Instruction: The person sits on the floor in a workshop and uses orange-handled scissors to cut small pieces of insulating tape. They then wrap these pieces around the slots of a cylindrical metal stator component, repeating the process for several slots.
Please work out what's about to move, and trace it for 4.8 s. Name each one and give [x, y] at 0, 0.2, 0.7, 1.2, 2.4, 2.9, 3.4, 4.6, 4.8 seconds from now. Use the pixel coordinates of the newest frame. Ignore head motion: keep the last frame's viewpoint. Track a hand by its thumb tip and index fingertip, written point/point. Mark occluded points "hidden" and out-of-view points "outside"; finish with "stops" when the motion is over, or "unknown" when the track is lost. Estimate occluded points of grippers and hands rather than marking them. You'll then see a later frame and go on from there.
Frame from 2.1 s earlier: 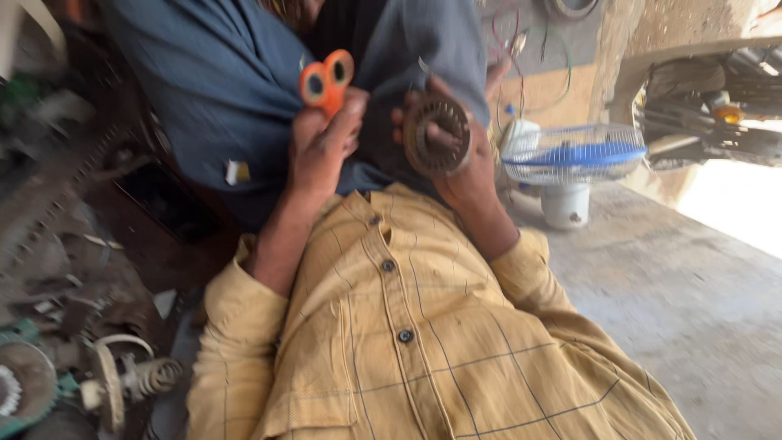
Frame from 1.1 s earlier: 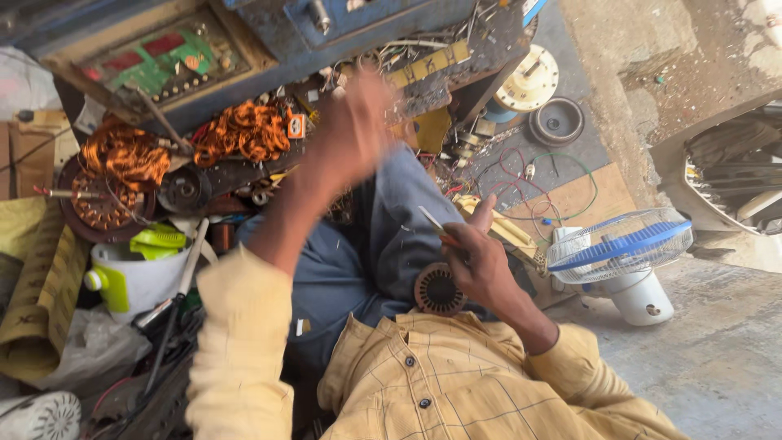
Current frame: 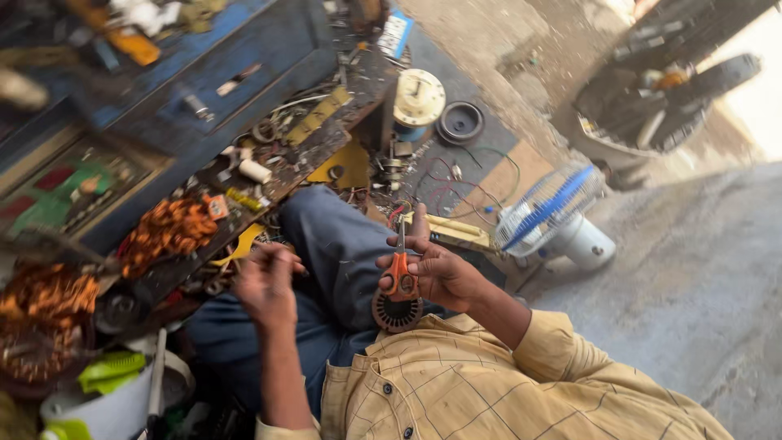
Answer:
orange-handled scissors: [401, 262] [383, 267] [365, 292] [350, 318] [351, 313] [352, 314] [348, 243] [358, 249] [359, 242]
small olive-yellow piece of insulating tape: hidden [321, 284] [300, 302] [303, 306] [304, 304] [315, 307] [314, 315] [324, 306] [320, 299]
left hand: [282, 252]/[278, 248] [318, 288]/[312, 286] [300, 309]/[287, 296] [303, 306]/[293, 302] [306, 302]/[297, 302] [318, 308]/[311, 308] [312, 316]/[302, 305] [318, 305]/[316, 294] [314, 304]/[311, 292]
right hand: [412, 270]/[392, 244] [396, 276]/[375, 248] [376, 315]/[348, 277] [371, 345]/[332, 315] [367, 336]/[336, 310] [362, 338]/[336, 311] [360, 259]/[340, 232] [363, 262]/[355, 253] [377, 261]/[354, 245]

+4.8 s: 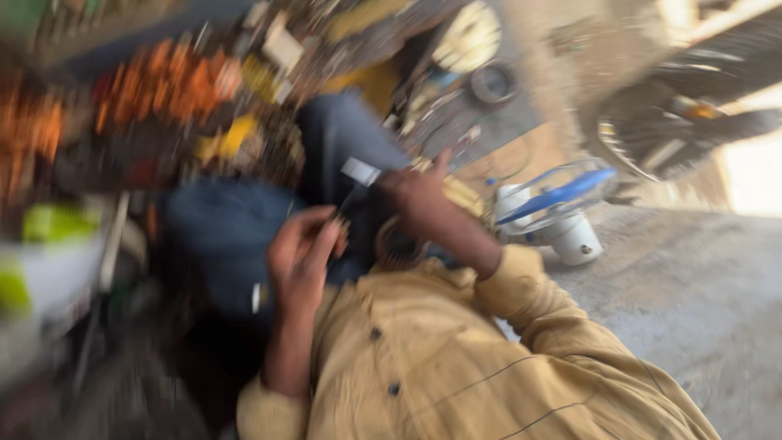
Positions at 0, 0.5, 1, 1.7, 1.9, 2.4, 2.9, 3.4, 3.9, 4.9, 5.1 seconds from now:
orange-handled scissors: [385, 182] [355, 241] [348, 242] [348, 239] [348, 243] [350, 239] [373, 177] [377, 192] stops
small olive-yellow piece of insulating tape: [340, 225] [313, 223] [316, 218] [321, 220] [316, 214] [321, 213] [320, 219] [342, 233] [355, 245] [359, 243] [353, 238]
left hand: [333, 227]/[332, 215] [306, 220]/[286, 209] [308, 213]/[283, 204] [313, 213]/[289, 204] [309, 210]/[284, 202] [315, 211]/[291, 202] [317, 221]/[304, 199] [333, 236]/[328, 226] [352, 245]/[346, 242] [356, 247]/[354, 243] [349, 241]/[346, 242]
right hand: [397, 208]/[379, 183] [367, 270]/[338, 231] [363, 272]/[335, 237] [360, 269]/[336, 233] [362, 275]/[335, 237] [362, 267]/[339, 233] [374, 195]/[367, 179] [350, 240]/[347, 230] [361, 242]/[359, 240] [370, 245]/[369, 241] [358, 238]/[357, 237]

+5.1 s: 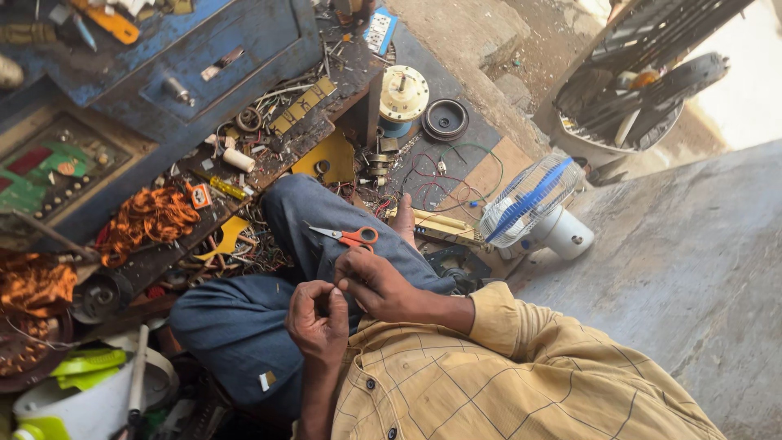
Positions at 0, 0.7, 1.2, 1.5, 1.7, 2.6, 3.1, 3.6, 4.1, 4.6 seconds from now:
small olive-yellow piece of insulating tape: [337, 286] [345, 264] [359, 242] [367, 239] [370, 234] [360, 270] [354, 287] [344, 286] [341, 287] [343, 305]
left hand: [335, 290]/[331, 292] [329, 266]/[336, 263] [349, 252]/[347, 245] [353, 244]/[352, 235] [351, 242]/[350, 233] [347, 282]/[341, 272] [352, 291]/[346, 285] [341, 293]/[338, 283] [338, 290]/[333, 293] [330, 316]/[335, 312]
right hand: [342, 284]/[341, 284] [358, 264]/[354, 266] [374, 242]/[370, 244] [382, 245]/[384, 238] [390, 236]/[394, 231] [379, 267]/[376, 261] [359, 286]/[354, 288] [354, 287]/[350, 287] [346, 285]/[346, 288] [350, 315]/[350, 311]

